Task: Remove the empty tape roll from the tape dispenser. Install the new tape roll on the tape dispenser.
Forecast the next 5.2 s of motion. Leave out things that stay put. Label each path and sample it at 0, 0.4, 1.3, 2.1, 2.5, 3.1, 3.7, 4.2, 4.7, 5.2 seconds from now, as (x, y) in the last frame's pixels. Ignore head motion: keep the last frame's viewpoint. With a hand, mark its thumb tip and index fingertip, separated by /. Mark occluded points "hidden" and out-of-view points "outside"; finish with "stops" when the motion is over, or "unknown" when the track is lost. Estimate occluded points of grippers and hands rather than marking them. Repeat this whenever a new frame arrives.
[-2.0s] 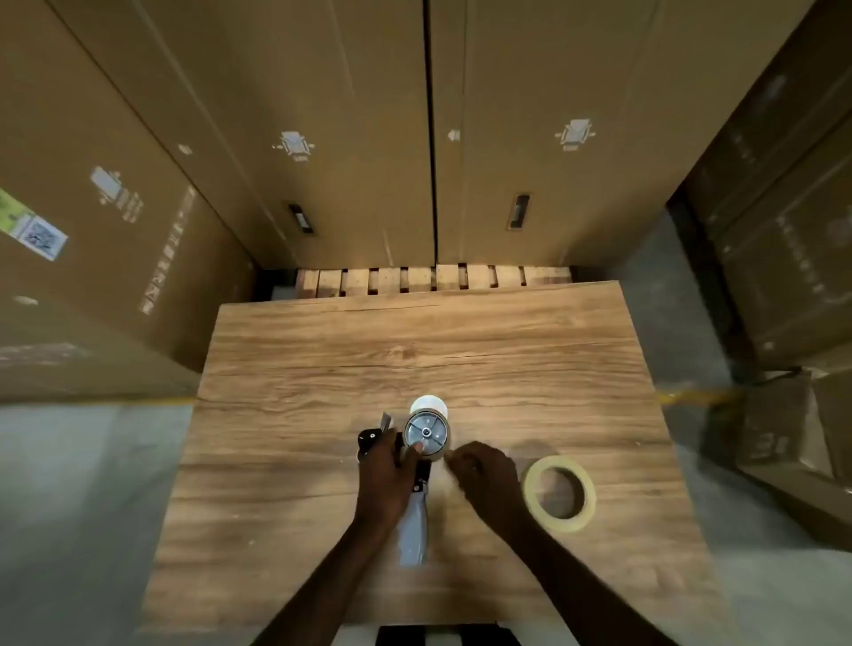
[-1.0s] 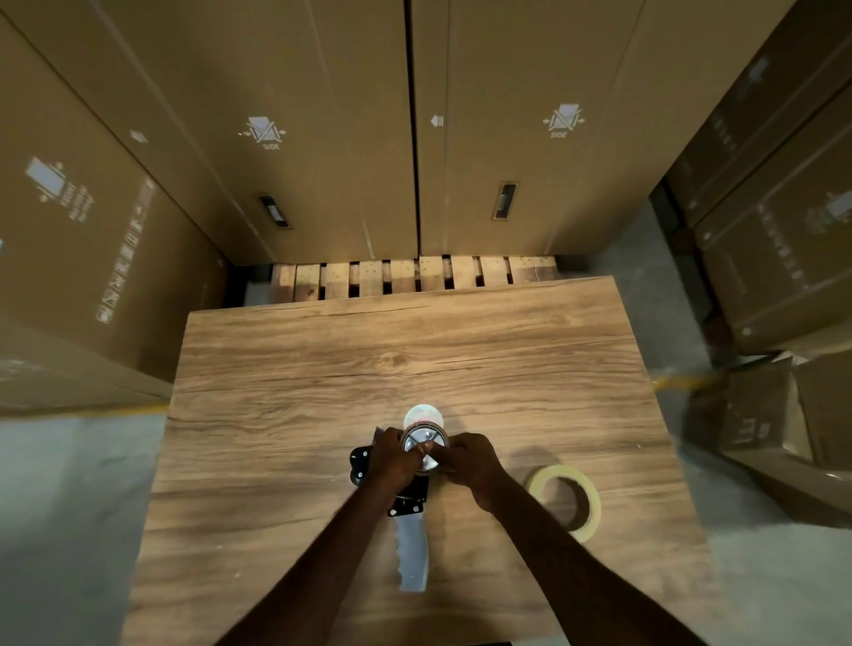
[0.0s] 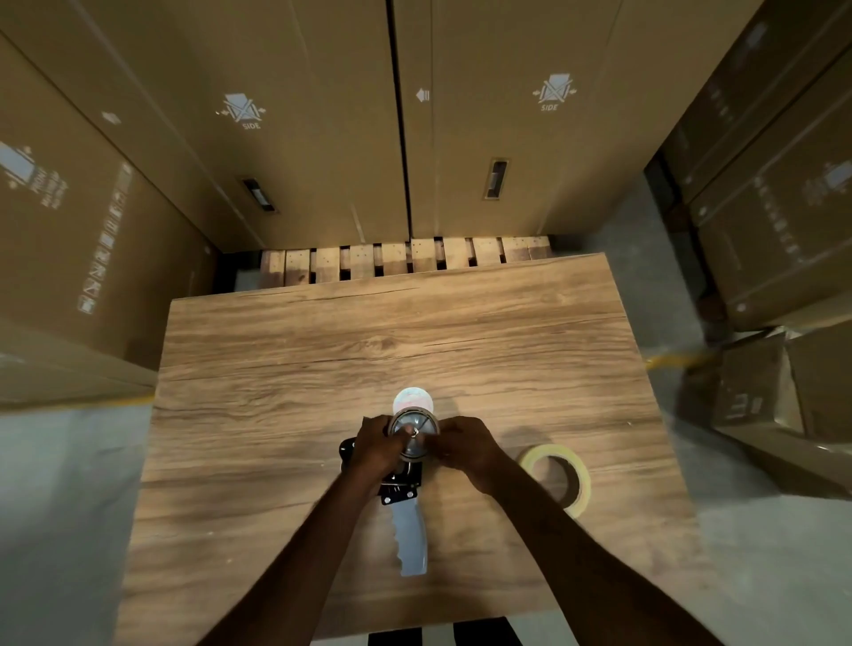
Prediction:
tape dispenser with grey handle: (401, 482) (403, 486) (413, 496) (413, 500) (408, 493) stops
empty cardboard tape core: (413, 432) (418, 434) (430, 446) (432, 449) (473, 425) (532, 372) stops
full roll of yellowish clear tape: (554, 481) (554, 481) (554, 481) (554, 481) (554, 481) (554, 481) (554, 481) (548, 482) (545, 480) (532, 464)
left hand: (410, 429)/(406, 432) (410, 419)/(406, 443) (437, 435)/(408, 441) (438, 441)/(409, 453) (456, 418)/(452, 428) (520, 373)/(522, 379) (514, 438)/(500, 432) (518, 527)/(501, 498) (516, 505)/(515, 512) (492, 471)/(492, 470)
right hand: (418, 443)/(428, 445) (415, 454)/(430, 455) (431, 460)/(451, 453) (451, 431)/(447, 450) (494, 409)/(486, 427) (550, 375)/(552, 384) (535, 495)/(564, 442) (550, 540)/(567, 445) (538, 535)/(563, 437) (517, 507)/(556, 433)

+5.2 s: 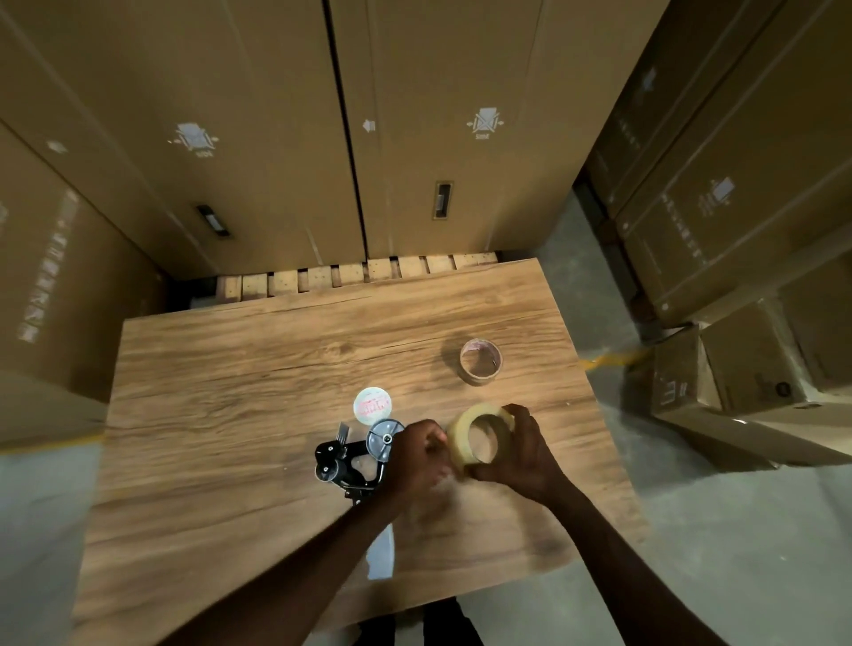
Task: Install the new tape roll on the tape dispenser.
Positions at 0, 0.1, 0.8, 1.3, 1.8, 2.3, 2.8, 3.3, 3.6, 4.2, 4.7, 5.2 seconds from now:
full roll of yellowish clear tape: (481, 441) (472, 428) (392, 424) (374, 435) (374, 438) (376, 439) (381, 440) stops
left hand: (445, 450)/(445, 448) (430, 441)/(433, 436) (364, 450)/(365, 447) (357, 475)/(354, 468) (347, 462)/(352, 476) (363, 434)/(349, 466) (371, 437)/(351, 460) (376, 434)/(353, 448) (376, 447)/(354, 468) (371, 442)/(352, 465) (348, 467)/(356, 472) (346, 466)/(353, 476)
right hand: (469, 479)/(501, 414) (454, 466)/(491, 403) (388, 468)/(406, 394) (373, 476)/(386, 412) (403, 415)/(397, 423) (403, 421)/(404, 427) (409, 426)/(407, 426) (414, 429)/(408, 428) (416, 444)/(412, 433) (410, 439)/(404, 432) stops

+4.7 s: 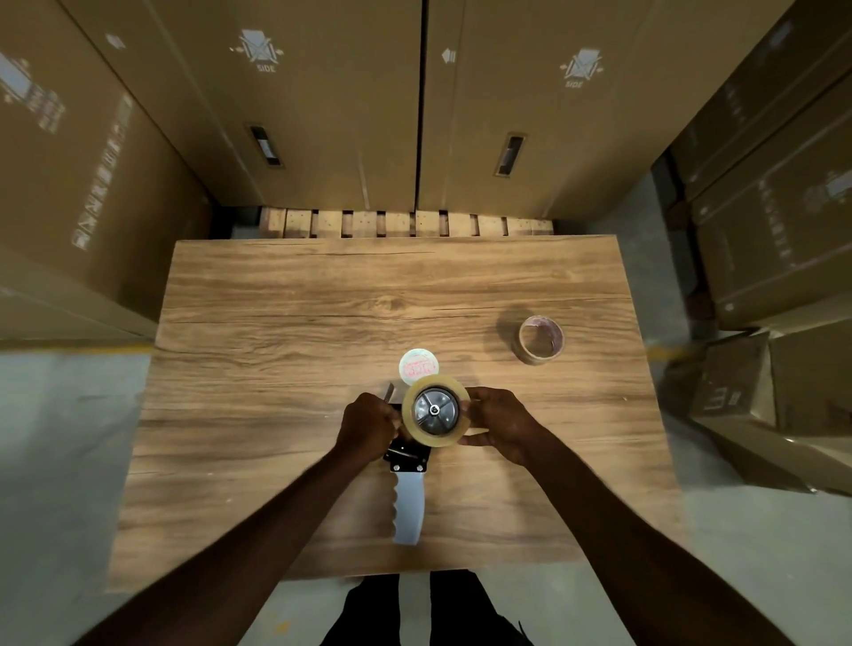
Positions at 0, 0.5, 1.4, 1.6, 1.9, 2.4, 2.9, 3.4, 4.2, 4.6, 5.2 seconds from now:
tape dispenser with grey handle: (407, 454) (406, 453) (391, 450) (391, 449) (390, 448) (390, 448) (387, 448) (393, 454) (414, 468) stops
full roll of yellowish clear tape: (435, 410) (435, 410) (425, 412) (424, 412) (424, 413) (423, 413) (419, 415) (426, 414) (433, 422) (428, 420) (427, 426)
left hand: (393, 429)/(402, 435) (391, 427)/(398, 439) (382, 427)/(386, 427) (378, 425)/(382, 427) (377, 425)/(380, 428) (374, 426)/(374, 431) (371, 428)/(376, 430) (378, 433)/(375, 439) (392, 451)/(391, 456) (393, 459)/(392, 459) (388, 468)/(391, 470)
right hand: (460, 410)/(452, 403) (462, 409)/(452, 404) (421, 461)/(441, 383) (421, 459)/(442, 382) (424, 459)/(442, 382) (430, 461)/(440, 381) (380, 473)/(424, 407) (375, 493)/(429, 422) (408, 495)/(444, 419) (392, 461)/(448, 417) (394, 478)/(440, 423)

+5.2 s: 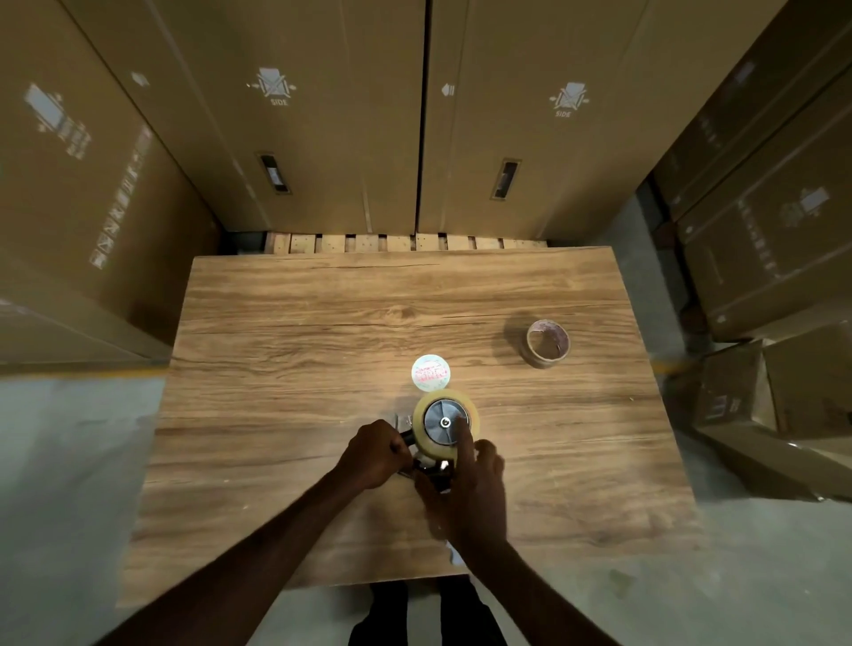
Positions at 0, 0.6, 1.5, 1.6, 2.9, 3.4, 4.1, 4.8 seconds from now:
full roll of yellowish clear tape: (445, 424) (445, 422) (444, 423) (444, 422) (445, 410) (445, 402) stops
left hand: (407, 466)/(411, 469) (406, 468)/(409, 466) (400, 470)/(405, 467) (402, 471)/(407, 466) (383, 472)/(380, 472) (379, 481)/(383, 480) (379, 478)/(385, 483) (397, 497)/(403, 486)
right hand: (415, 474)/(457, 421) (433, 483)/(406, 462) (425, 493)/(403, 482) (427, 491)/(404, 479) (441, 491)/(444, 451) (453, 476)/(456, 442) stops

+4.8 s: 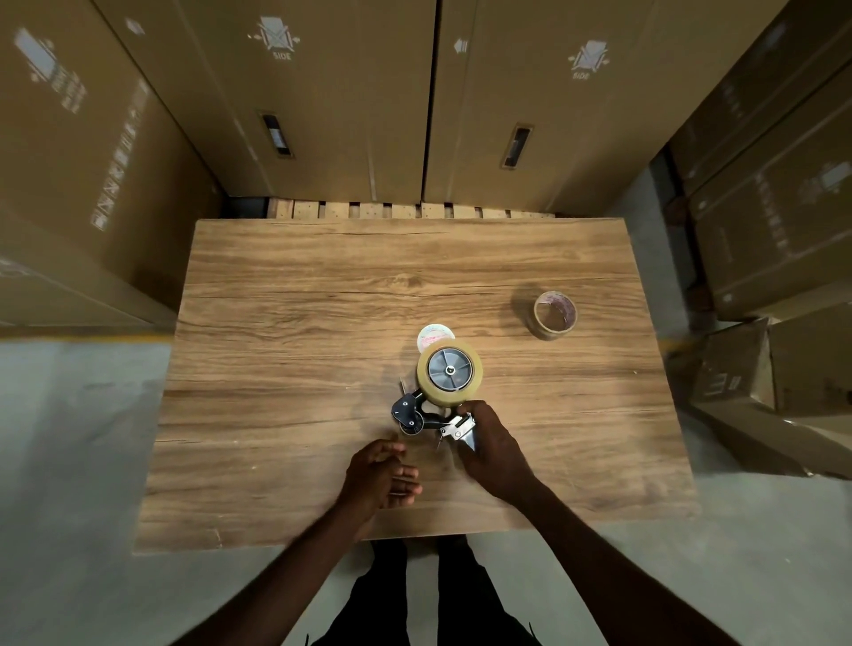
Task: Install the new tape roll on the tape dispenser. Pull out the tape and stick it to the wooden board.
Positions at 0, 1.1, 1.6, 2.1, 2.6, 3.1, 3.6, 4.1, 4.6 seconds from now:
tape dispenser with grey handle: (435, 420) (435, 419) (436, 419) (436, 419) (441, 417) (493, 413) (516, 400) (534, 398) (512, 401)
full roll of yellowish clear tape: (449, 372) (449, 371) (450, 370) (450, 371) (450, 370) (515, 358) (547, 345) (589, 343) (573, 363)
left hand: (401, 461)/(407, 451) (418, 454)/(416, 455) (415, 455)/(415, 455) (419, 451)/(420, 456) (420, 455)/(422, 459) (430, 420)/(435, 421) (455, 415)/(452, 416) (465, 413)/(475, 423) (455, 378)/(472, 382)
right hand: (459, 446)/(459, 412) (457, 443)/(460, 413) (457, 444)/(462, 405) (458, 447)/(464, 408) (451, 451)/(464, 456) (482, 447)/(500, 444) (494, 429)/(514, 417) (520, 454)/(553, 412) (521, 447)/(531, 403)

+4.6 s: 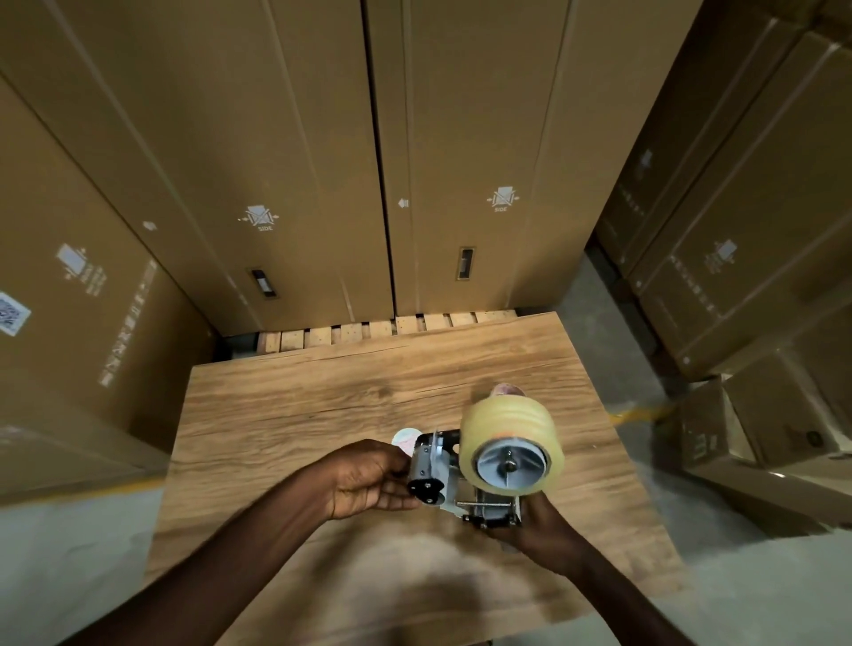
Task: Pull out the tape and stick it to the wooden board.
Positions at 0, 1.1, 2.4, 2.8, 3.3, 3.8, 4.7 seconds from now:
tape dispenser with grey handle: (466, 490) (411, 478) (453, 477) (476, 509) (475, 571) (474, 573) (468, 599)
full roll of yellowish clear tape: (511, 446) (414, 429) (468, 425) (487, 458) (485, 523) (487, 525) (478, 565)
left hand: (409, 475)/(422, 476) (361, 480)/(373, 481) (362, 437)/(359, 447) (365, 450)/(360, 465) (382, 522)/(381, 530) (385, 536)/(386, 474) (398, 517)/(362, 458)
right hand: (478, 533)/(485, 489) (437, 500)/(442, 489) (481, 496)/(482, 490) (503, 530)/(502, 525) (504, 597)/(503, 585) (487, 604)/(492, 573) outside/(488, 607)

